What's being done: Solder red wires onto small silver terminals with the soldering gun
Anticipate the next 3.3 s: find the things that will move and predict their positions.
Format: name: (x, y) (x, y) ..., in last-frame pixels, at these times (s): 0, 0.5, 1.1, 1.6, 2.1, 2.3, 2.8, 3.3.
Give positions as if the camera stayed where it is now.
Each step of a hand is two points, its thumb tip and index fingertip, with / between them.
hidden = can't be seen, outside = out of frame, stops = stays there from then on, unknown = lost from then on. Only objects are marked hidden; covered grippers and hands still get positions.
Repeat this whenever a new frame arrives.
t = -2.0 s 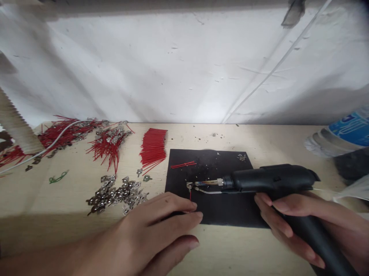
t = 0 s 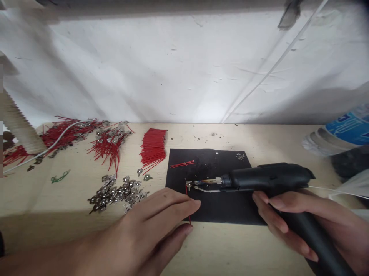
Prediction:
left hand: (187, 223)/(200, 206) (188, 223)/(202, 221) (186, 225)/(202, 232) (183, 225)/(197, 234) (183, 229)/(197, 240) (181, 227)/(198, 239) (219, 257)/(213, 231) (182, 225)/(198, 239)
right hand: (266, 198)/(263, 213) (263, 196)/(260, 209) (262, 200)/(260, 214) (260, 200)/(270, 219) (258, 198)/(260, 211) (258, 198)/(261, 211) (260, 201)/(269, 219) (262, 200)/(274, 223)

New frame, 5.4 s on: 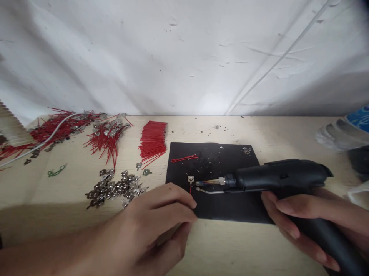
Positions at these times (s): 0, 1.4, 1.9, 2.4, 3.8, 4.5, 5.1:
black soldering gun: (283, 176) (285, 175) hidden hidden (290, 170) (290, 171) (291, 168)
small silver terminal: (138, 166) (138, 166) (138, 166) (138, 166) hidden (139, 165) (186, 181)
left hand: (181, 222)/(200, 234) (209, 237)/(210, 227) (184, 220)/(200, 235) (183, 221)/(199, 234) (140, 157)/(146, 166) (132, 160)/(133, 169) (185, 176)/(184, 183)
right hand: (263, 196)/(290, 232) (272, 195)/(295, 231) unknown

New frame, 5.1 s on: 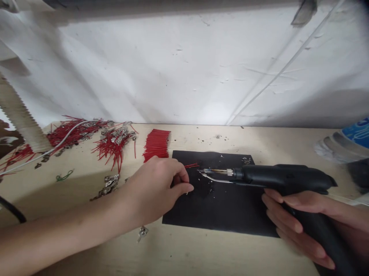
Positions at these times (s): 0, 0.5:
left hand: (186, 184)/(185, 191) (180, 168)/(180, 173)

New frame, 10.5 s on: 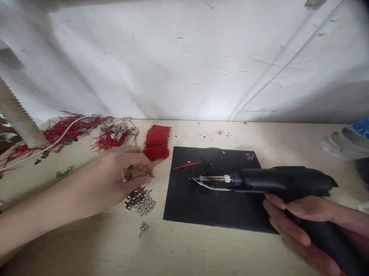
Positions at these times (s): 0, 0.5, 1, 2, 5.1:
small silver terminal: (150, 174) (161, 176) (172, 178) (192, 181) (192, 181)
short red wire: (187, 165) (187, 165) (187, 165) (183, 160) (194, 194)
left hand: (146, 169)/(149, 177) (156, 172)/(162, 187) unknown

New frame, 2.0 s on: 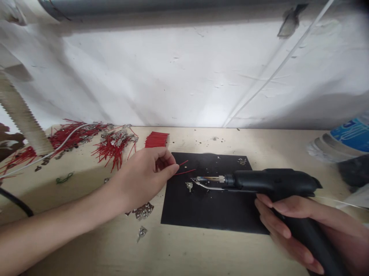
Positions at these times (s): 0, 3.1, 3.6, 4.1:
short red wire: (180, 165) (191, 197) (190, 194) (190, 194)
left hand: (180, 165)/(171, 175) (191, 226)/(207, 234) (191, 222)/(206, 230) (191, 223)/(205, 230)

